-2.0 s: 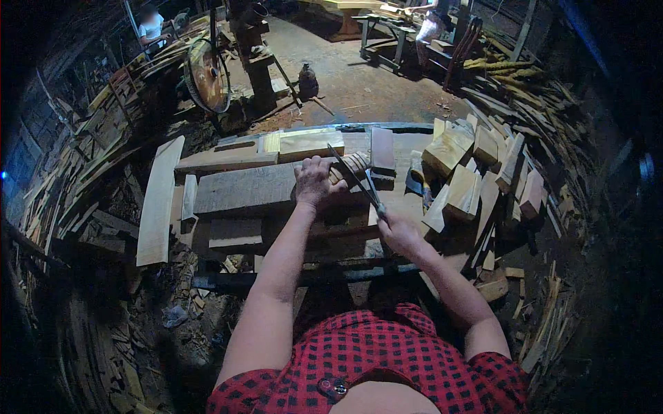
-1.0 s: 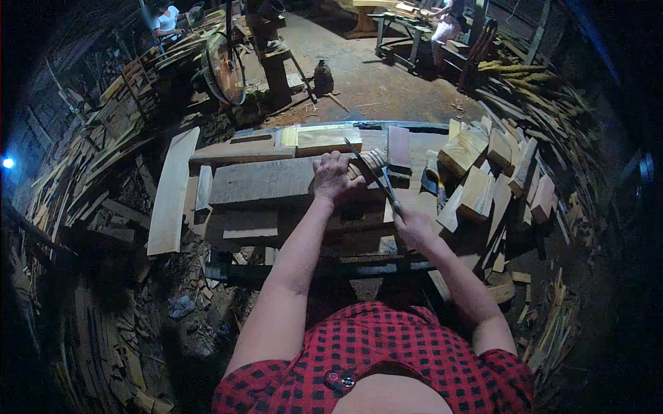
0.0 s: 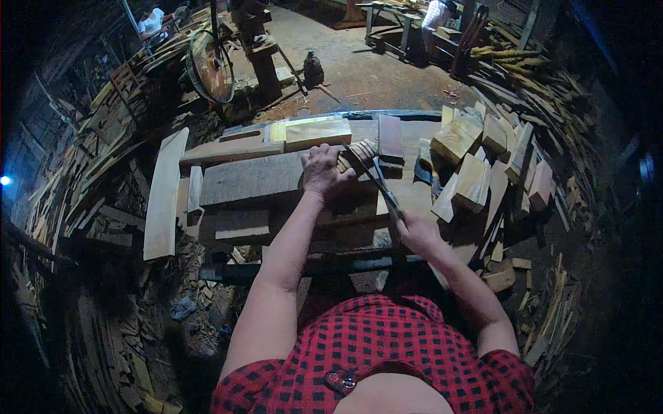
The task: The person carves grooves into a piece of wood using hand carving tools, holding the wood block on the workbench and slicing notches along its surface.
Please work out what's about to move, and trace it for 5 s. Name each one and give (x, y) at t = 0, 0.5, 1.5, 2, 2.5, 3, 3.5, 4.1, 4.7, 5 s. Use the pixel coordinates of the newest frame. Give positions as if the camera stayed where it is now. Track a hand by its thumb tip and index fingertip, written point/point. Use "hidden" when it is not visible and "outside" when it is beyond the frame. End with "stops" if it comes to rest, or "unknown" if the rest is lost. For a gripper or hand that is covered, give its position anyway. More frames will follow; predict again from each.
long flat metal file: (372, 178) (378, 188) (351, 155) (375, 188) (349, 160) (345, 148) (387, 199) (350, 156) (361, 183) (354, 167)
right hand: (396, 220)/(399, 215) (404, 233)/(407, 229) (373, 196)/(377, 193) (402, 235)/(403, 223) (377, 200)/(381, 197) (371, 188)/(372, 184) (415, 249)/(416, 243) (372, 197)/(379, 196) (390, 225)/(394, 219) (380, 206)/(383, 202)

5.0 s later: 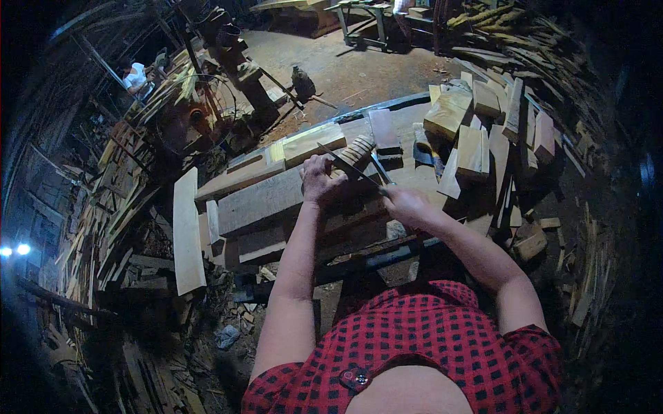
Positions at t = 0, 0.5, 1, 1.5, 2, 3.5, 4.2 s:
long flat metal file: (352, 168) (372, 185) (346, 164) (408, 206) (407, 214) (339, 164) (330, 154)
right hand: (386, 198)/(389, 194) (405, 218)/(406, 210) (381, 198)/(383, 194) (436, 252)/(441, 252) (433, 256)/(439, 258) (370, 194)/(379, 194) (359, 181)/(366, 180)

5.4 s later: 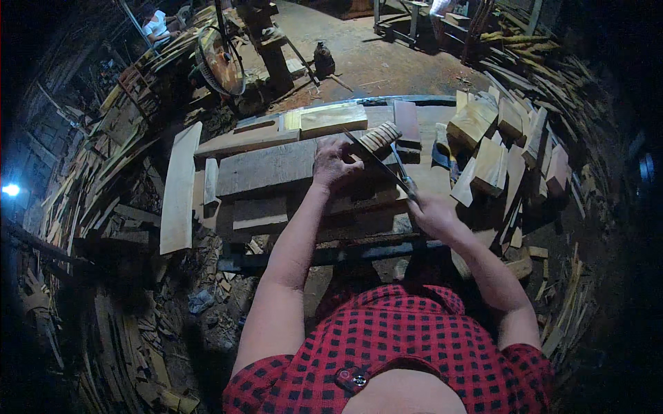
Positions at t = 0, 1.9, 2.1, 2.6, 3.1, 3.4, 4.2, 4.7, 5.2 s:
long flat metal file: (378, 162) (389, 172) (361, 138) (391, 172) (387, 167) (390, 163) (370, 151) (421, 190) (368, 151)
right hand: (411, 200)/(414, 201) (418, 212)/(419, 207) (392, 175)/(397, 173) (422, 215)/(426, 211) (418, 212)/(424, 210) (422, 204)/(427, 205) (401, 190)/(404, 188) (447, 233)/(449, 230) (396, 189)/(403, 192)

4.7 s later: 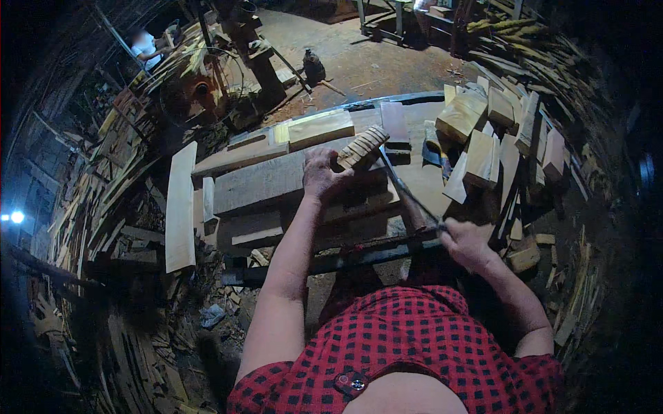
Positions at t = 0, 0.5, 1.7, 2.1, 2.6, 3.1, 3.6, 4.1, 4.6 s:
long flat metal file: (409, 191) (351, 158) (344, 157) (343, 155) (425, 191) (422, 157) (424, 149) stops
left hand: (350, 173)/(335, 158) (348, 172)/(331, 158) (349, 174)/(332, 159) (351, 173)/(332, 158) (349, 171)/(332, 160) (349, 175)/(329, 164) (343, 173)/(323, 161) (345, 171)/(326, 148) (353, 166)/(334, 151)
right hand: (439, 232)/(442, 229) (383, 194)/(391, 195) (381, 189)/(388, 189) (379, 188)/(383, 186) (439, 226)/(438, 227) (421, 191)/(422, 200) (424, 191)/(424, 198) (427, 195)/(427, 201) (429, 195)/(429, 200)

